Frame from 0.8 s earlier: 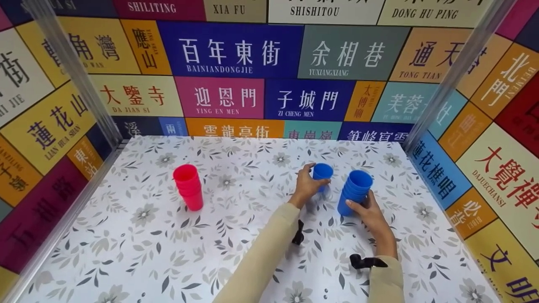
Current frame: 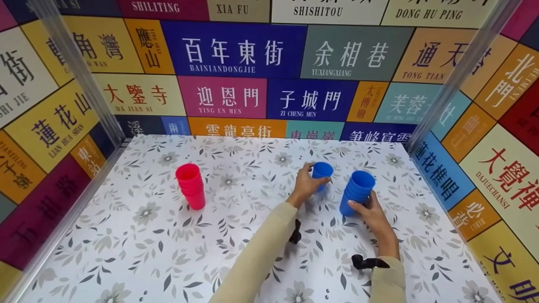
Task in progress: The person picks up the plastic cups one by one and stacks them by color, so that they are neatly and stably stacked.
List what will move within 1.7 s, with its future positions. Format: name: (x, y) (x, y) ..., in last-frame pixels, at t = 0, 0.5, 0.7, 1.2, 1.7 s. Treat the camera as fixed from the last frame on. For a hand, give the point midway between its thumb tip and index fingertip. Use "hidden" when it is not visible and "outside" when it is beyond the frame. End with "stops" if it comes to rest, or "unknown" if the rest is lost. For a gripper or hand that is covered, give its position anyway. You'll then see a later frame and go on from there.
blue plastic cup: (322, 175) (327, 170) (332, 165) (346, 157) (365, 156)
left hand: (327, 167) (332, 161) (337, 156) (351, 147) (371, 144)

